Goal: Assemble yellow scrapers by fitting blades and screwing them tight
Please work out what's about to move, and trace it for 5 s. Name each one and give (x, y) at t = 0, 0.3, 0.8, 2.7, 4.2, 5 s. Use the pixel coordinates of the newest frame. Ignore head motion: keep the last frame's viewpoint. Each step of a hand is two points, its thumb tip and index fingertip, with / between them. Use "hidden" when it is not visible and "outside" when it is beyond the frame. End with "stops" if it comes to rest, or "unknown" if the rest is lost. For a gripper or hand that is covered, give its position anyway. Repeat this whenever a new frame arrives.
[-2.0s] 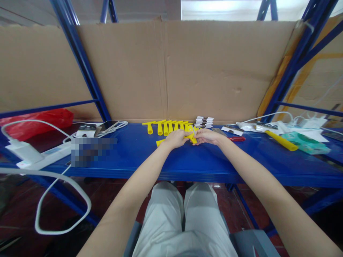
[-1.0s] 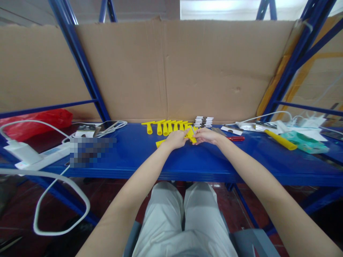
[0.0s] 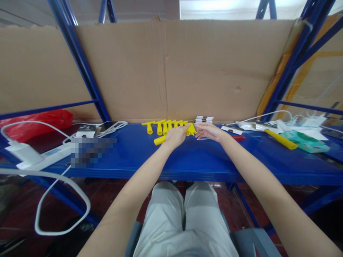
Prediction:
yellow scraper with metal blade: (177, 134) (177, 134) (177, 135) (176, 127) (178, 145) (178, 144)
left hand: (184, 133)/(188, 125) (186, 130)/(187, 124) (187, 131)/(186, 131) (187, 118)/(180, 123) (189, 136)/(190, 134) (189, 135)/(189, 133)
right hand: (194, 126)/(195, 128) (213, 126)/(211, 127) (213, 134)/(211, 134) (210, 130)/(210, 131) (190, 133)/(194, 136) (190, 132)/(192, 134)

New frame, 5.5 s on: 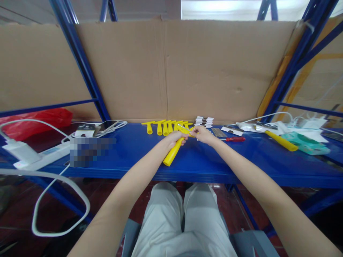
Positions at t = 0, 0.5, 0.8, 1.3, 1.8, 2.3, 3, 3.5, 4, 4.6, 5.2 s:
yellow scraper with metal blade: (177, 144) (176, 140) (175, 135) (175, 135) (175, 137) (175, 137) (172, 135) stops
left hand: (190, 136)/(188, 134) (188, 130)/(186, 132) (188, 129)/(183, 133) (188, 130)/(184, 132) (186, 131)/(183, 132) (186, 131)/(183, 133) (188, 128)/(180, 131) (189, 127)/(180, 130) (190, 128)/(181, 131) (190, 128)/(180, 130) (186, 130)/(181, 132)
right hand: (190, 133)/(192, 135) (189, 126)/(192, 126) (188, 124)/(193, 121) (189, 126)/(193, 126) (189, 128)/(189, 129) (191, 128)/(189, 129) (193, 126)/(192, 126) (194, 123)/(194, 125) (190, 122)/(194, 124) (191, 124)/(191, 127) (190, 126)/(191, 129)

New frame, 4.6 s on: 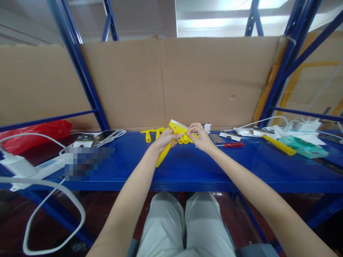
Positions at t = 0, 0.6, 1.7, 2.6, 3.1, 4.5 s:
red-handled screwdriver: (225, 146) (225, 146) (225, 146) (225, 146) (224, 146) (206, 139)
left hand: (187, 135)/(178, 138) (184, 137)/(179, 140) (184, 138)/(180, 140) (174, 136)/(171, 136) (172, 138)/(170, 138) (173, 140)/(171, 139)
right hand: (188, 132)/(189, 134) (187, 134)/(189, 136) (184, 137)/(190, 133) (212, 140)/(211, 140) (227, 148)/(226, 148) (210, 141)/(209, 138)

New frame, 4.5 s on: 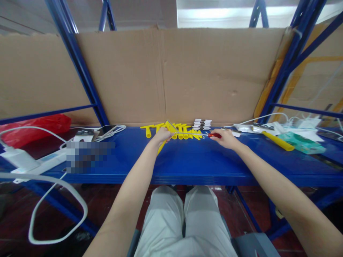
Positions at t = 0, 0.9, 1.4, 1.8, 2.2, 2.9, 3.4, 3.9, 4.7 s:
red-handled screwdriver: (206, 134) (207, 134) (206, 134) (206, 135) (202, 138) (198, 136) (197, 139) stops
left hand: (174, 135)/(171, 135) (176, 134)/(172, 133) (174, 134)/(172, 133) (175, 134)/(172, 134) (171, 134)/(172, 136) (169, 133)/(169, 134) stops
right hand: (210, 136)/(209, 134) (211, 137)/(209, 135) (211, 136)/(209, 135) (211, 136)/(209, 135) (207, 139)/(206, 140) (201, 139)/(205, 142) (199, 143)/(203, 143) stops

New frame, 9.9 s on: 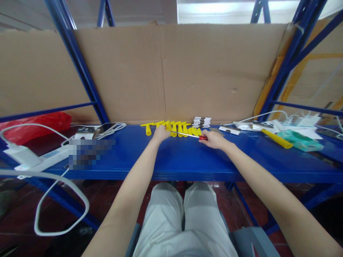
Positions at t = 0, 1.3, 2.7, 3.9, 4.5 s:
yellow scraper with metal blade: (167, 131) hidden (164, 142) stops

